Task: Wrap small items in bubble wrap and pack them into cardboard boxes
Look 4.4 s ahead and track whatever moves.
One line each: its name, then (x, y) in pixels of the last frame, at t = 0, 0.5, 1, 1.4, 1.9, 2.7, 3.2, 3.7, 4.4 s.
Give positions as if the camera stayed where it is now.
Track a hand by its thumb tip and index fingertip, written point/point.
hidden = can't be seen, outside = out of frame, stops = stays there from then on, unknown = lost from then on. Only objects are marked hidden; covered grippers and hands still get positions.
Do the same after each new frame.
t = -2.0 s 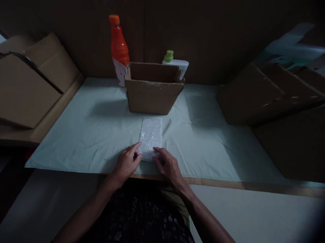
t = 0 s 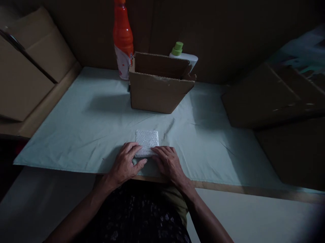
bubble wrap sheet: (147, 143) (148, 141) (145, 151) (161, 153) (187, 152) (165, 126) (161, 125) (158, 123) (158, 123)
cardboard box with red packets: (160, 86) (160, 86) (160, 86) (160, 86) (164, 90) (152, 132) (152, 132) (154, 126) (201, 139)
left hand: (143, 156)/(144, 148) (140, 142)/(140, 137) (138, 152)/(132, 136) (148, 144)/(145, 125) (147, 90)/(154, 90) (125, 154)/(133, 151) (125, 153)/(133, 148) unknown
right hand: (154, 155)/(150, 149) (154, 152)/(152, 143) (152, 157)/(149, 150) (164, 156)/(160, 156) (193, 155)/(188, 152) (174, 125)/(169, 122) (133, 132)/(135, 134) (220, 123)/(215, 117) (219, 169)/(219, 162)

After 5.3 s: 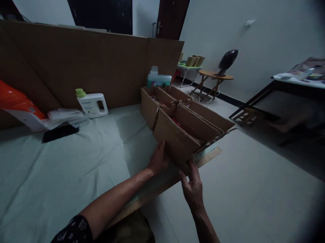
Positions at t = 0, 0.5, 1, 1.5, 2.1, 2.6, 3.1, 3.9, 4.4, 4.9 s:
cardboard box with red packets: (179, 135) (179, 133) (173, 129) stops
cardboard box with white package: hidden hidden hidden hidden hidden hidden (9, 232) (71, 149) (72, 140) (71, 141)
left hand: (166, 158)/(165, 140) (171, 170)/(171, 150) (123, 195)/(127, 179) (69, 221)/(67, 200) unknown
right hand: (181, 169)/(186, 158) (180, 168)/(184, 158) (142, 178)/(140, 170) (93, 203)/(88, 195) (89, 207)/(84, 198) (88, 210)/(80, 203) (80, 227)/(85, 196) (92, 163)/(94, 158) unknown

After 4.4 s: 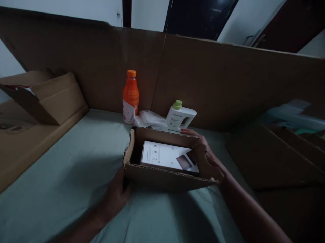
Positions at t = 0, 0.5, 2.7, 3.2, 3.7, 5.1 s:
cardboard box with white package: (168, 163) (167, 164) (159, 177) (142, 168) (143, 173) (166, 140)
bubble wrap sheet: hidden (194, 122) hidden (222, 197) stops
bubble wrap sheet: hidden hidden (147, 119) (208, 163) (227, 173) (185, 230)
left hand: (131, 181)/(132, 165) (131, 181)/(132, 169) (106, 164)/(117, 158) (110, 165)/(113, 157) unknown

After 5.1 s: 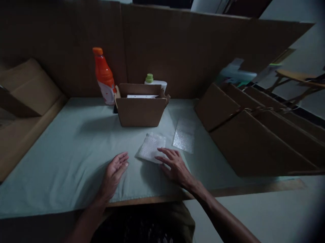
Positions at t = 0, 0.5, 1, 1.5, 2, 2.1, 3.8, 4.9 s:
bubble wrap sheet: (185, 134) (185, 134) (185, 134) (185, 134) (185, 134) (185, 134) (114, 185) (140, 182)
bubble wrap sheet: (152, 148) (149, 150) (142, 168) (141, 163) (144, 161) (144, 160) (143, 149) (142, 140)
left hand: (128, 161)/(127, 153) (133, 169)/(134, 158) (128, 163)/(127, 155) (132, 173)/(134, 163) (136, 173)/(140, 168) (136, 173)/(140, 169) (106, 176)/(108, 174) (140, 152)/(135, 154)
right hand: (162, 160)/(157, 156) (161, 145)/(160, 139) (160, 175)/(156, 171) (154, 139)/(151, 129) (152, 136)/(151, 128) (152, 136)/(151, 129) (135, 173)/(132, 171) (153, 206)/(149, 192)

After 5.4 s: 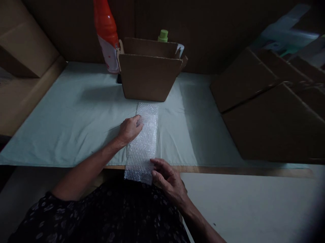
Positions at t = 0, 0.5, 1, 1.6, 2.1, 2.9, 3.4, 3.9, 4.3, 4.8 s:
bubble wrap sheet: (141, 152) (141, 150) (146, 135) (143, 133) (143, 138) (146, 136) (137, 139) (142, 151) (148, 148) (162, 132)
bubble wrap sheet: (148, 109) (148, 109) (148, 109) (145, 111) (141, 119) (146, 126) hidden hidden hidden hidden
left hand: (141, 124)/(140, 126) (144, 135)/(145, 118) (138, 135)/(139, 121) (134, 143)/(139, 129) (135, 144)/(139, 131) (136, 138)/(139, 129) (139, 147)/(142, 139) (144, 154)/(145, 145) (145, 153)/(149, 146) (138, 104)/(133, 80)
right hand: (153, 171)/(149, 161) (153, 182)/(146, 174) (158, 149)/(163, 129) (147, 146)/(146, 146) (153, 146)/(151, 144) (148, 147)/(145, 140) (143, 147)/(141, 141) (145, 154)/(143, 146) (149, 155)/(149, 140) (172, 128)/(166, 127)

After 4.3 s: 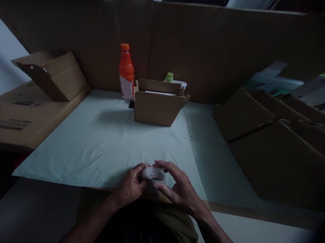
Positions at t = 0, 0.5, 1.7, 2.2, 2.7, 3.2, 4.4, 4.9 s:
cardboard box with white package: (159, 105) (159, 105) (160, 102) (159, 104) (161, 106) (186, 126) (213, 128) (221, 117)
bubble wrap sheet: (153, 174) (166, 158) (145, 95) (145, 95) (145, 94) (145, 94) hidden hidden
left hand: (149, 179)/(153, 172) (146, 131)/(144, 112) (144, 104)/(145, 96) (143, 110)/(135, 96) (144, 113)/(140, 105) (163, 132)/(160, 124) (198, 147)/(198, 131) (214, 137)/(214, 123)
right hand: (154, 182)/(154, 166) (176, 156)/(171, 155) (151, 91)/(141, 92) (146, 91)/(140, 91) (176, 114)/(179, 106) (202, 145)/(207, 134) (215, 152)/(215, 142) (218, 148)/(221, 141)

